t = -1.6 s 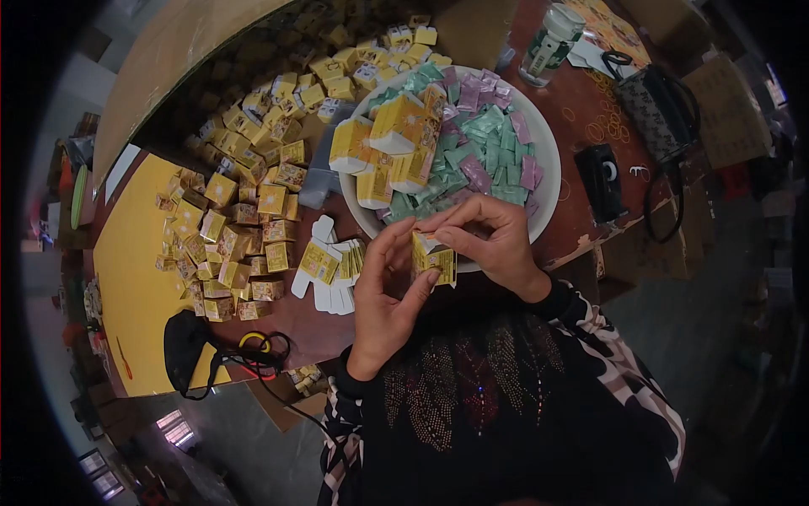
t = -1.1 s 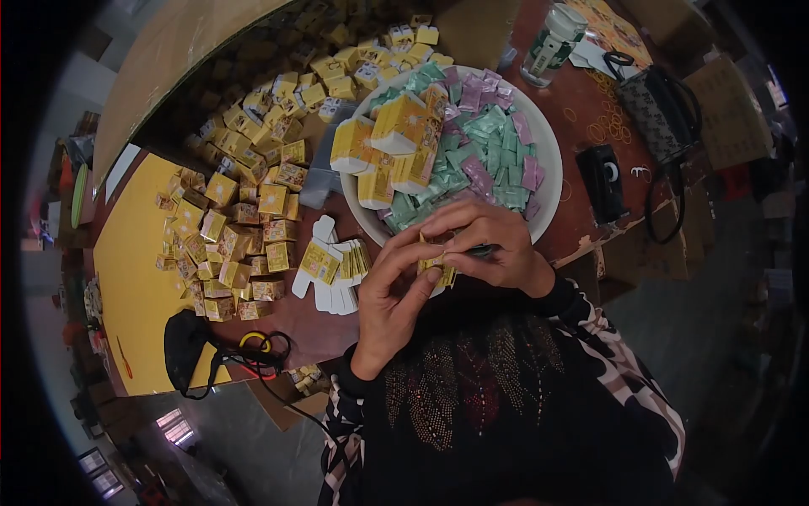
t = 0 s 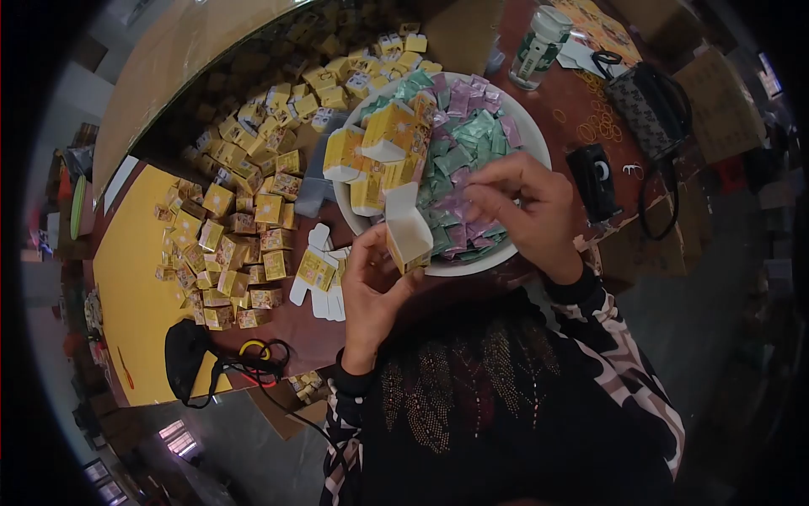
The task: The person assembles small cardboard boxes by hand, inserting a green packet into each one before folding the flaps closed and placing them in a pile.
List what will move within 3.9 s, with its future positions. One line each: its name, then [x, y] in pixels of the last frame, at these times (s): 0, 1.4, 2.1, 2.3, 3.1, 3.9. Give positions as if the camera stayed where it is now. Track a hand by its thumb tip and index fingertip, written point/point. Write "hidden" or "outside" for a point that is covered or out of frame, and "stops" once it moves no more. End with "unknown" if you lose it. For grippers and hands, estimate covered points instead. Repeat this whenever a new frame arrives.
small yellow cardboard box: [408, 240] [422, 254] [418, 252] [419, 254] hidden [286, 155]
small yellow cardboard box: [316, 269] [316, 269] [316, 269] [316, 269] [316, 269] [354, 257]
left hand: [423, 272]/[393, 226] [424, 273]/[391, 235] [429, 273]/[393, 229] [427, 275]/[401, 233] [268, 207]/[230, 183] [379, 280]/[348, 248]
right hand: [473, 189]/[473, 184] [425, 261]/[407, 242] [425, 248]/[426, 237] [422, 245]/[426, 238] [443, 225]/[434, 180] [405, 274]/[385, 240]

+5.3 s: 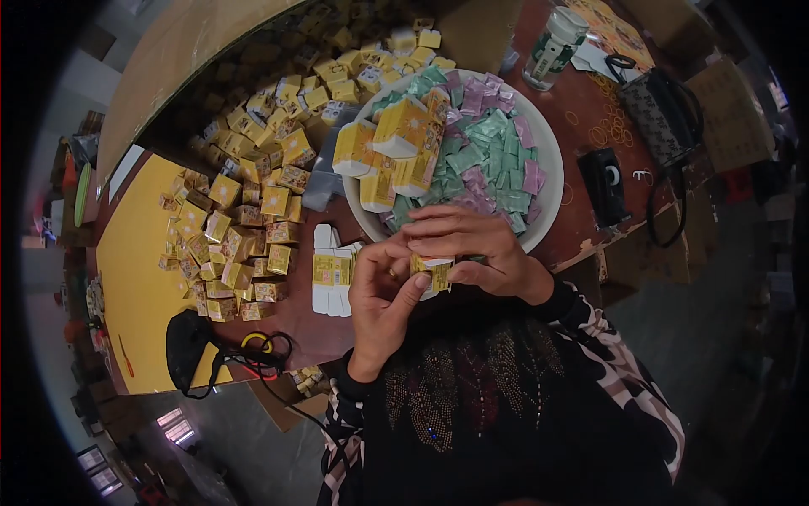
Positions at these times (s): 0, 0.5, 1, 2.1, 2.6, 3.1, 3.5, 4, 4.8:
small yellow cardboard box: [431, 272] [433, 264] [430, 265] [426, 258] [427, 260] [445, 246] [441, 244] [429, 244] [425, 250]
left hand: [428, 277]/[406, 253] [432, 277]/[410, 244] [426, 273]/[430, 254] [422, 269]/[414, 251] [420, 268]/[414, 258] [443, 263]/[426, 240] [443, 265]/[440, 257] [436, 266]/[412, 221] [427, 265]/[405, 217]
right hand: [439, 275]/[418, 251] [439, 251]/[433, 239] [439, 266]/[436, 255] [439, 280]/[424, 247] [437, 280]/[431, 257] [465, 272]/[454, 229] [459, 261]/[462, 255] [453, 258]/[453, 245] [436, 262]/[417, 213]

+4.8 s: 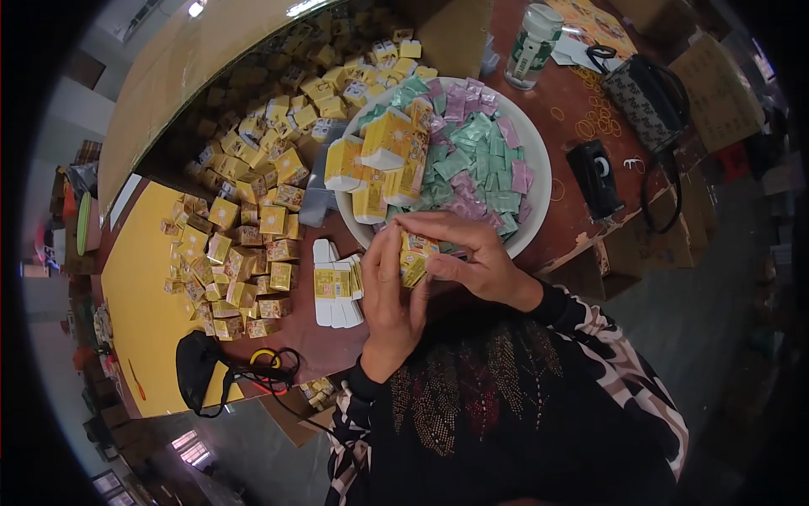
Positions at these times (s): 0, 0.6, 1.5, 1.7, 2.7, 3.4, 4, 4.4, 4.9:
small yellow cardboard box: [416, 257] [404, 245] [388, 245] [404, 245] [414, 240] [425, 243] [429, 265] stops
small pink packet: hidden hidden hidden hidden [490, 181] [424, 241] hidden hidden hidden
left hand: [420, 271]/[393, 226] [411, 257]/[383, 215] [406, 274]/[370, 228] [419, 275]/[388, 230] [426, 267]/[394, 223] [437, 272]/[403, 221] [435, 281]/[400, 229] [432, 272]/[374, 208] [432, 278]/[381, 207]
right hand: [427, 268]/[406, 221] [412, 249]/[403, 227] [517, 181]/[511, 165] [513, 187]/[501, 172] [491, 191]/[491, 183] [450, 243]/[433, 221] [431, 278]/[405, 242] [428, 275]/[404, 249] [427, 246]/[409, 234]

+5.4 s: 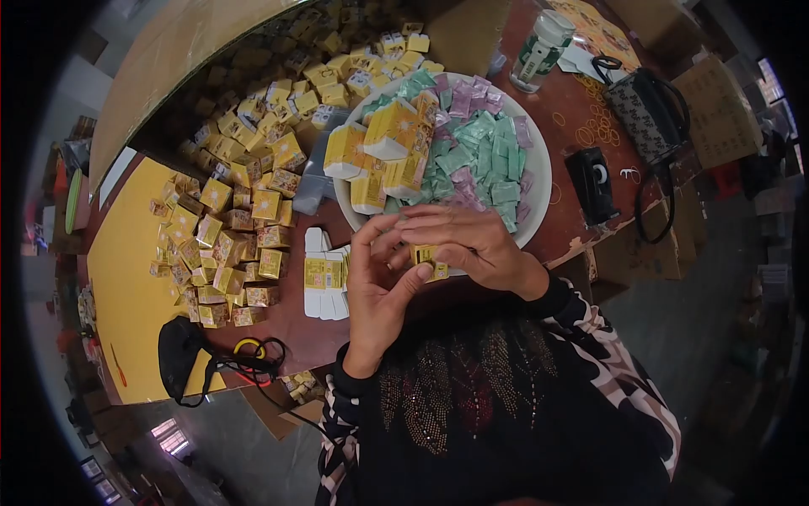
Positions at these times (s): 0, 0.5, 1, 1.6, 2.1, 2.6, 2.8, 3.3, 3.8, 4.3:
small yellow cardboard box: [429, 259] [409, 239] [246, 186] stops
small yellow cardboard box: [324, 272] [324, 272] [321, 271] [344, 256] [421, 267] [414, 276] [413, 274] [413, 269] [419, 273] [410, 260]
left hand: [429, 268]/[395, 215] [417, 259]/[411, 238] [320, 265]/[274, 234] [361, 281]/[309, 232] [433, 302]/[422, 263] [424, 294]/[384, 244] [423, 289]/[378, 231] [431, 287]/[386, 227] [423, 283]/[399, 246] [409, 266]/[391, 246]
right hand: [431, 254]/[409, 237] [426, 248]/[403, 212] [455, 216]/[448, 173] [416, 263]/[402, 212] [424, 277]/[398, 235] [418, 281]/[396, 262] [417, 281]/[399, 256] [423, 271]/[418, 259] [429, 278]/[426, 259] [414, 284]/[406, 245]

